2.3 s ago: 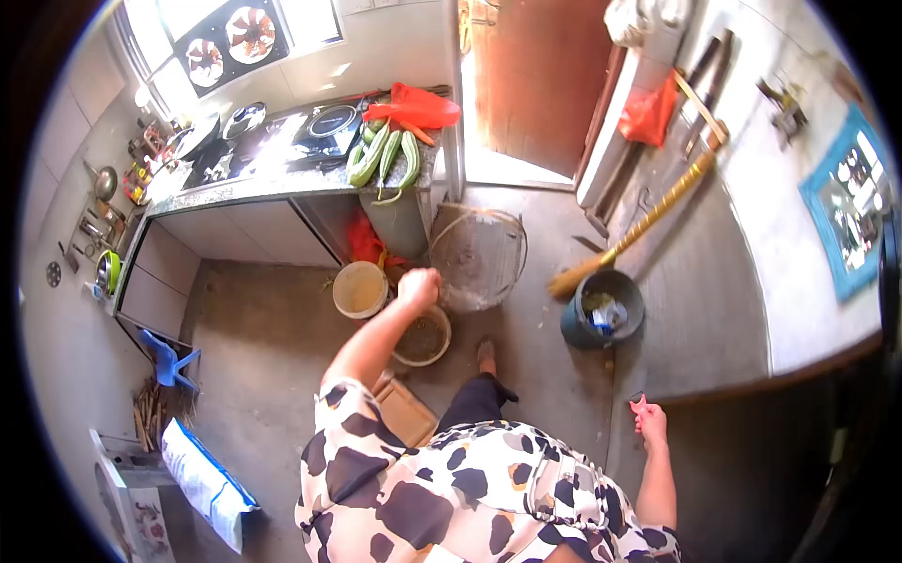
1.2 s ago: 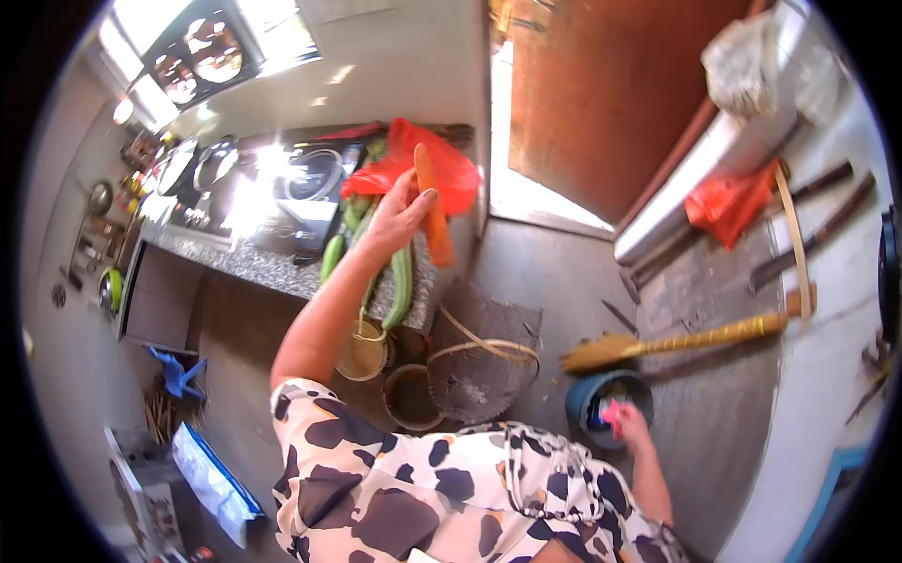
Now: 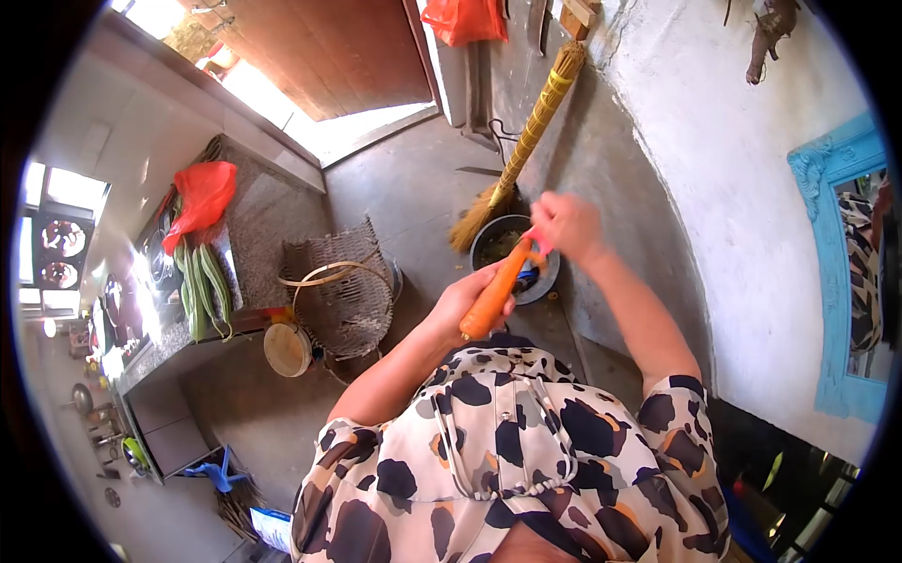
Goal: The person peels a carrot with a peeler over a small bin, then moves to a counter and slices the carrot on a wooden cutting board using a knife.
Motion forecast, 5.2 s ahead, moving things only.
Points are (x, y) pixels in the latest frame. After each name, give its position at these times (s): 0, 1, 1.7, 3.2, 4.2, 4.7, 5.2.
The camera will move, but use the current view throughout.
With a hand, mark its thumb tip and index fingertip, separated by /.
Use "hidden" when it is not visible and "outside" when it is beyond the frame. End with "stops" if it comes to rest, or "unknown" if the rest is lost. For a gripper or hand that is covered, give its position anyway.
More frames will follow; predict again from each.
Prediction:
orange carrot: (496, 291) (505, 293) (505, 298) (492, 293) (509, 296) (516, 303) (509, 294)
left hand: (492, 268)/(517, 260) (484, 276)/(510, 281) (490, 283)/(506, 265) (477, 267)/(495, 262) (487, 281)/(498, 262) (488, 287)/(502, 268) (479, 277)/(497, 263)

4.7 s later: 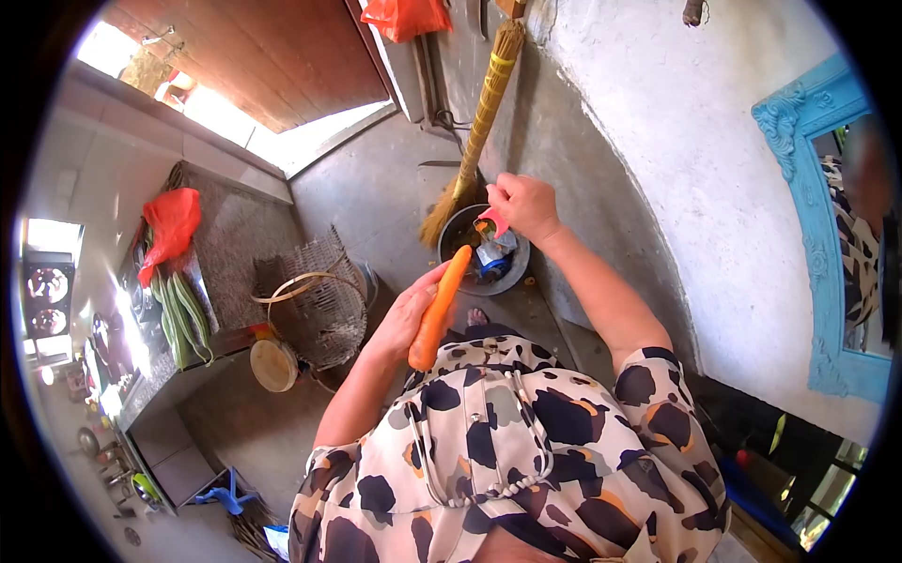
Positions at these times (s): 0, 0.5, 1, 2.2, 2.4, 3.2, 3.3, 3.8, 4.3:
pink vegetable peeler: (493, 221) (483, 236) (478, 234) (470, 249) (452, 295) (462, 248) (479, 227) (447, 305) (471, 249)
left hand: (436, 288)/(452, 266) (428, 278)/(448, 260) (428, 272)/(446, 256) (434, 274)/(452, 270) (435, 269)/(454, 267) (440, 276)/(455, 254) (435, 275)/(457, 253) stops
right hand: (493, 187)/(506, 196) (481, 198)/(497, 208) (473, 198)/(493, 206) (464, 213)/(481, 221) (437, 260)/(458, 263) (455, 213)/(473, 218) (474, 194)/(489, 201) (432, 266)/(452, 271) (467, 213)/(484, 221)

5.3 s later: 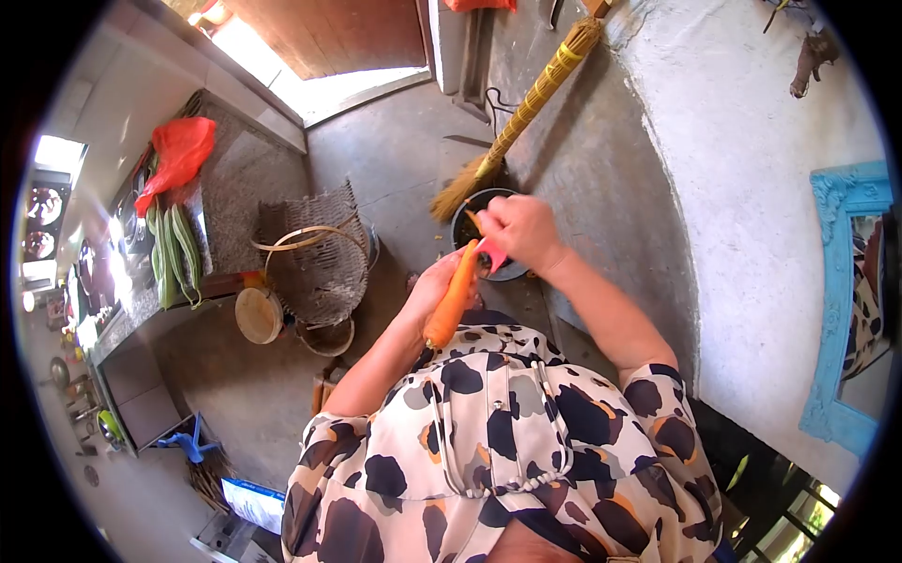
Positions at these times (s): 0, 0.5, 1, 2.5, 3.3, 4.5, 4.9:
orange carrot: (454, 297) (457, 299) (454, 320) (431, 287) (444, 247) (440, 259) (433, 262)
pink vegetable peeler: (490, 255) (507, 230) (520, 230) (499, 208) (496, 218) (492, 229) (508, 259)
left hand: (458, 253)/(476, 251) (461, 253)/(477, 252) (478, 304)/(492, 277) (453, 252)/(466, 237) (449, 254)/(456, 233) (467, 250)/(468, 232) (463, 254)/(464, 238)
right hand: (483, 215)/(502, 223) (507, 190)/(522, 201) (523, 195)/(535, 208) (500, 173)/(512, 183) (501, 183)/(514, 193) (495, 191)/(508, 200) (487, 230)/(499, 228)

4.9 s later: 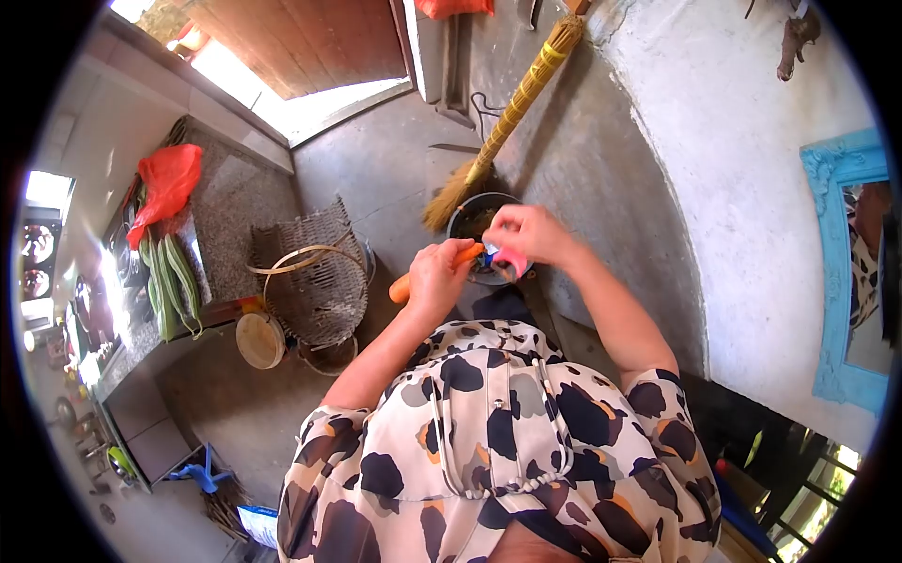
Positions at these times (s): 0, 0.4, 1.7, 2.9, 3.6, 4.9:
orange carrot: (437, 272) (419, 273) (459, 272) (430, 257) (453, 275) (456, 280)
pink vegetable peeler: (512, 262) (494, 278) (509, 259) (491, 204) (509, 207) (509, 211)
left hand: (466, 261)/(466, 244) (468, 254)/(468, 242) (474, 233)/(485, 227) (425, 218)/(451, 231) (454, 238)/(477, 249) (452, 235)/(475, 253)
right hand: (489, 235)/(500, 232) (484, 245)/(487, 242) (497, 221)/(494, 224) (485, 178)/(499, 191) (509, 177)/(523, 188) (511, 180)/(524, 193)

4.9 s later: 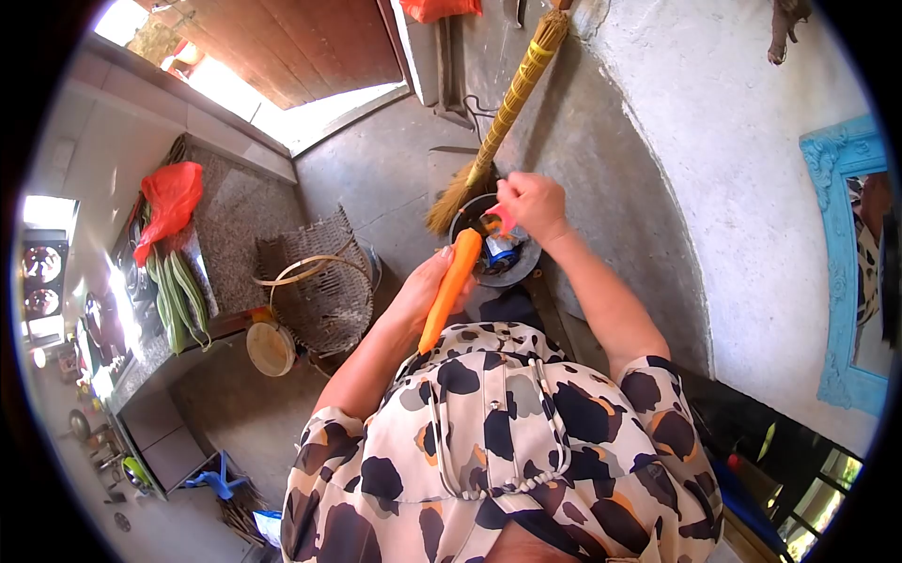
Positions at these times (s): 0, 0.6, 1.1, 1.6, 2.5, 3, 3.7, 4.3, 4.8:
orange carrot: (450, 289) (444, 285) (444, 294) (449, 290) (439, 287) (438, 286) (443, 278) (436, 276) (435, 283)
pink vegetable peeler: (500, 217) (495, 229) (500, 216) (503, 213) (493, 205) (456, 248) (484, 217) (455, 242) (479, 213)
left hand: (444, 243)/(468, 261) (439, 243)/(463, 258) (446, 252)/(469, 254) (449, 254)/(471, 239) (432, 240)/(457, 239) (434, 235)/(454, 247) (448, 250)/(462, 237) (426, 225)/(453, 242) (427, 232)/(453, 252)
right hand: (501, 185)/(515, 197) (498, 190)/(513, 203) (501, 181)/(516, 194) (501, 177)/(515, 189) (493, 169)/(509, 181) (446, 213)/(465, 221) (477, 179)/(495, 189) (446, 205)/(467, 213) (478, 175)/(494, 187)

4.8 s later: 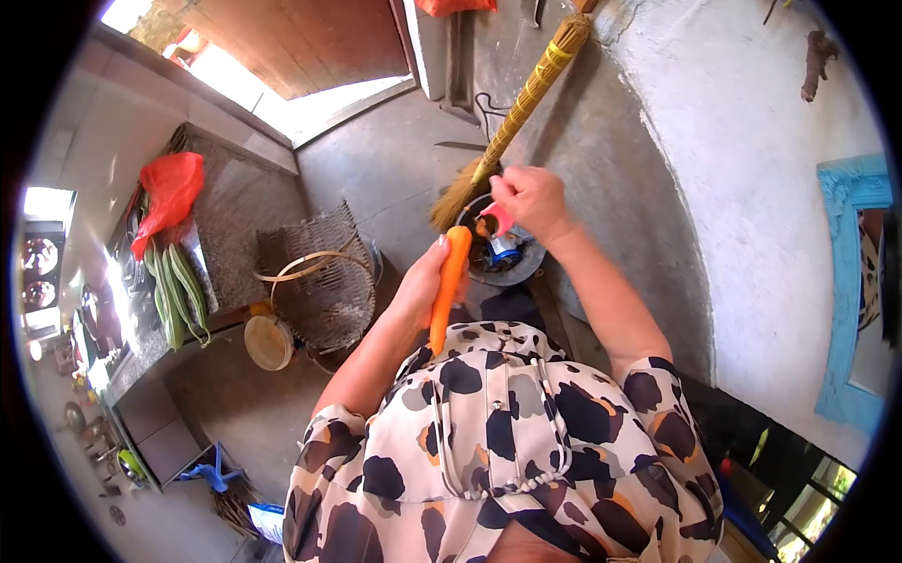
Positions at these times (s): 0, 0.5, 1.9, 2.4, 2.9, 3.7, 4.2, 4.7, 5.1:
pink vegetable peeler: (496, 218) (472, 259) (470, 257) (468, 248) (485, 228) (498, 210) (504, 219) (470, 263) (500, 222)
left hand: (441, 235)/(467, 256) (446, 236)/(468, 258) (444, 233)/(468, 251) (447, 236)/(467, 249) (448, 237)/(467, 240) (443, 240)/(466, 258) (458, 245)/(480, 250) (450, 237)/(466, 252) (446, 245)/(467, 250)
right hand: (496, 179)/(512, 192) (463, 220)/(485, 232) (463, 218)/(483, 228) (464, 207)/(482, 215) (481, 188)/(501, 199) (499, 177)/(512, 187) (504, 184)/(519, 194) (462, 225)/(482, 235) (501, 184)/(519, 198)

